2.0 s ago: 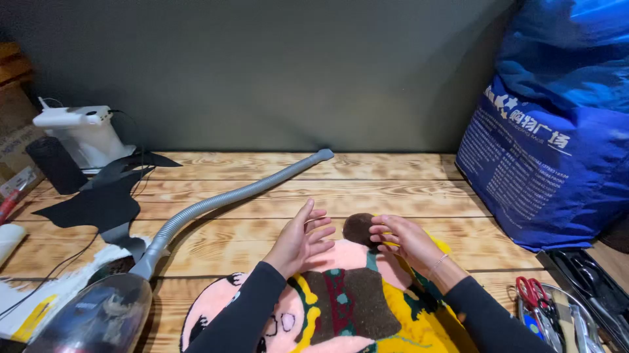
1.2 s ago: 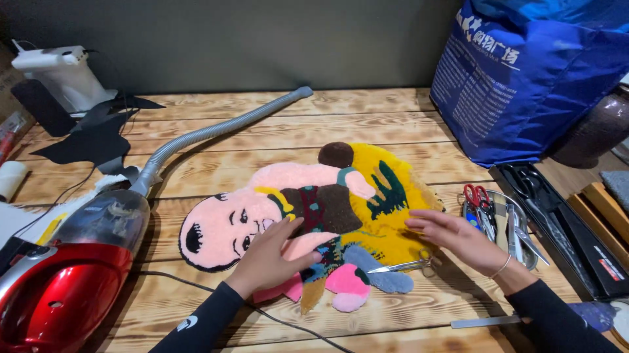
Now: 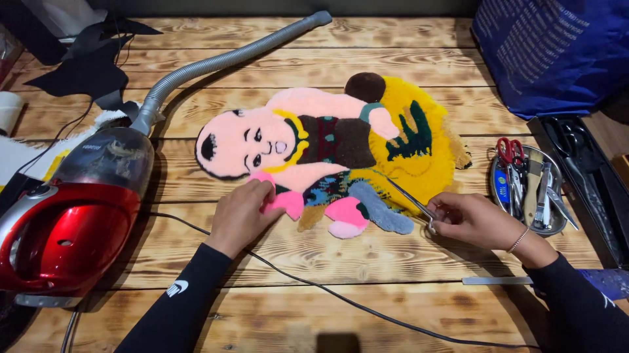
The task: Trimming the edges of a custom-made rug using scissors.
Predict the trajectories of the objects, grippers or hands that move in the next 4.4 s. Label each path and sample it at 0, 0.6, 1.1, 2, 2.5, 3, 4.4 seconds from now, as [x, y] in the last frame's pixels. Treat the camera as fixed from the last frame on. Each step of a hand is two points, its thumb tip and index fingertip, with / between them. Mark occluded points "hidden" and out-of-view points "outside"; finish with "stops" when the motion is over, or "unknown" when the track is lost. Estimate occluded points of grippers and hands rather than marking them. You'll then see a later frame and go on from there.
colorful tufted rug with a child figure: [329, 150] [329, 150] [318, 131] [318, 139] [332, 144] [332, 137] [328, 138]
long silver scissors: [415, 202] [362, 195] [363, 161] [385, 154] [418, 105] [407, 108] [385, 226]
left hand: [284, 211]/[268, 202] [302, 215]/[296, 183] [299, 203]/[301, 185] [321, 159]/[322, 146] [337, 149]/[338, 139] [339, 175]/[342, 158] [343, 190]/[359, 177]
right hand: [435, 228]/[427, 211] [367, 219]/[367, 222] [360, 192]/[358, 183] [370, 172]/[365, 162] [391, 145]/[378, 147] [386, 148]/[374, 151] [395, 255]/[397, 235]

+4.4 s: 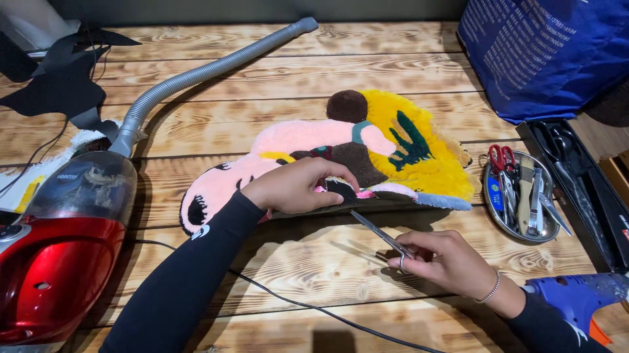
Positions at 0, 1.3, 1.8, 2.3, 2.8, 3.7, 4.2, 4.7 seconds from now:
long silver scissors: [384, 238] [352, 165] [347, 157] [346, 159] [359, 163] [376, 191] stops
left hand: [342, 205]/[357, 191] [329, 223]/[337, 198] [329, 211]/[332, 195] [328, 208]/[328, 194] [329, 199]/[333, 188] [320, 194]/[324, 180] [318, 203]/[323, 188] [318, 206]/[320, 191]
right hand: [396, 268]/[397, 247] [357, 200]/[355, 186] [354, 193]/[352, 179] [354, 195]/[350, 179] [369, 193]/[364, 169] [414, 212]/[408, 187] [420, 204]/[407, 184] [429, 198]/[402, 180]

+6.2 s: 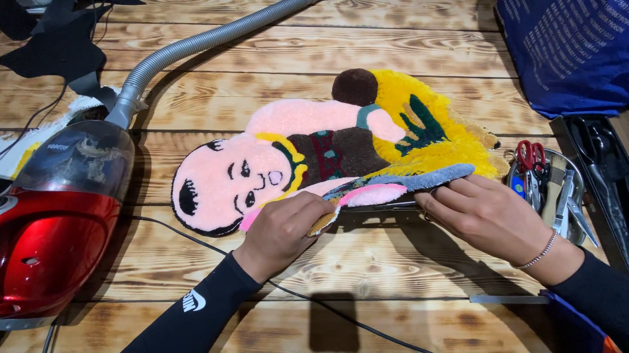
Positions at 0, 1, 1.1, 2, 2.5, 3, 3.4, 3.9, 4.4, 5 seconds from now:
colorful tufted rug with a child figure: [326, 158] [327, 156] [327, 156] [326, 155] [324, 155] [324, 155] [324, 155] [326, 155] [338, 156] [343, 145]
long silver scissors: [391, 205] [396, 203] [396, 204] [397, 202] [395, 202] [395, 202] [393, 201] [384, 192] [395, 179] [399, 173]
left hand: [330, 223]/[329, 208] [327, 219]/[327, 214] [326, 219]/[328, 213] [324, 219]/[326, 212] [322, 218]/[326, 212] [322, 218]/[324, 213] [323, 217]/[325, 212] [330, 205]/[333, 190] [336, 187]/[343, 175] [339, 173]/[347, 167]
right hand: [441, 215]/[418, 198] [439, 213]/[413, 191] [440, 213]/[413, 190] [444, 212]/[410, 186] [434, 213]/[408, 189] [438, 212]/[409, 188] [431, 212]/[407, 190] [426, 206]/[407, 183] [443, 197]/[419, 167] [438, 194]/[423, 169]

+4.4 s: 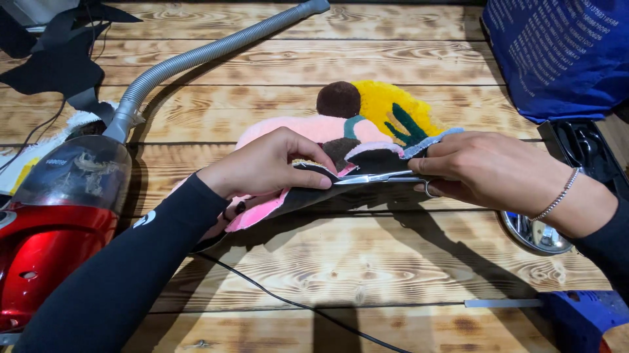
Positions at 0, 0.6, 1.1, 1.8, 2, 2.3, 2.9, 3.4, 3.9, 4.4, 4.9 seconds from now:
colorful tufted rug with a child figure: [326, 157] [331, 146] [330, 141] [329, 141] [330, 141] [329, 141] [326, 144] [326, 142] [327, 143] stops
long silver scissors: [383, 177] [386, 171] [388, 179] [382, 201] [379, 198] [376, 195] [371, 195] [375, 188] [368, 182] hidden hidden
left hand: [325, 187]/[333, 175] [329, 173]/[336, 168] [330, 175]/[336, 168] [333, 177]/[342, 170] [333, 177]/[341, 171] [331, 178]/[338, 172] [326, 201]/[333, 183] [324, 208]/[329, 186] [321, 202]/[326, 178] [322, 216]/[321, 192] [323, 217]/[323, 195]
right hand: [429, 193]/[406, 165] [425, 190]/[410, 167] [424, 199]/[414, 175] [410, 234]/[407, 219] [402, 228]/[407, 207] [405, 220]/[403, 196] [394, 205]/[392, 189] [390, 189]/[387, 175] [387, 183]/[383, 171] stops

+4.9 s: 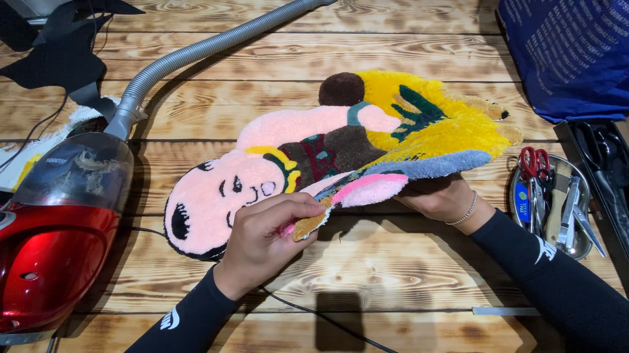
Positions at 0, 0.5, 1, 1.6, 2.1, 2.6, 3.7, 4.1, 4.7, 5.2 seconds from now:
left hand: [316, 232]/[316, 209] [311, 232]/[314, 212] [313, 233]/[318, 215] [312, 235]/[318, 217] [305, 236]/[316, 216] [307, 235]/[314, 216] [307, 236]/[310, 216] stops
right hand: [394, 190]/[383, 180] [391, 194]/[383, 182] [396, 198]/[390, 184] [401, 201]/[388, 190] [394, 200]/[386, 187] [393, 200]/[385, 187] [383, 201]/[374, 186] [385, 200]/[376, 187] [383, 205]/[373, 188] [378, 208]/[361, 187]

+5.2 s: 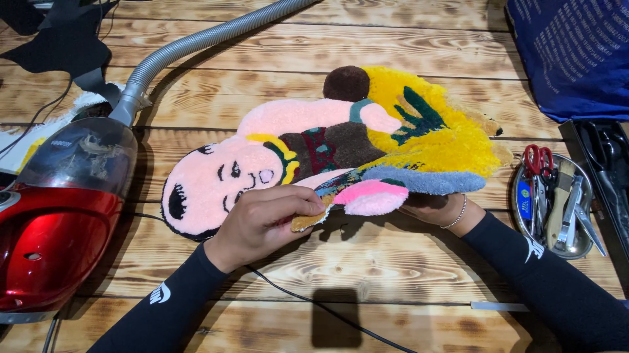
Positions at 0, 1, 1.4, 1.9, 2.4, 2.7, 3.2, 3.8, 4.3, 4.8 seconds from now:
colorful tufted rug with a child figure: [324, 152] [323, 155] [325, 155] [327, 156] [334, 147] [346, 143] stops
long silver scissors: hidden hidden hidden [354, 208] [369, 195] [386, 193] [406, 185] [394, 199] stops
left hand: [311, 225]/[314, 209] [310, 229]/[315, 213] [307, 217]/[310, 200] [308, 202]/[315, 186] [321, 169]/[330, 161] [335, 160]/[343, 157] [342, 161]/[350, 158] [345, 163]/[352, 161] [348, 167]/[354, 164] [348, 169]/[355, 165]
right hand: [383, 203]/[368, 181] [378, 212]/[358, 192] [382, 214]/[372, 194] [376, 230]/[376, 209] [391, 234]/[395, 210] [411, 240]/[404, 209] [445, 206]/[442, 230] [410, 244]/[417, 223] [422, 243]/[413, 223] [415, 247]/[409, 217]

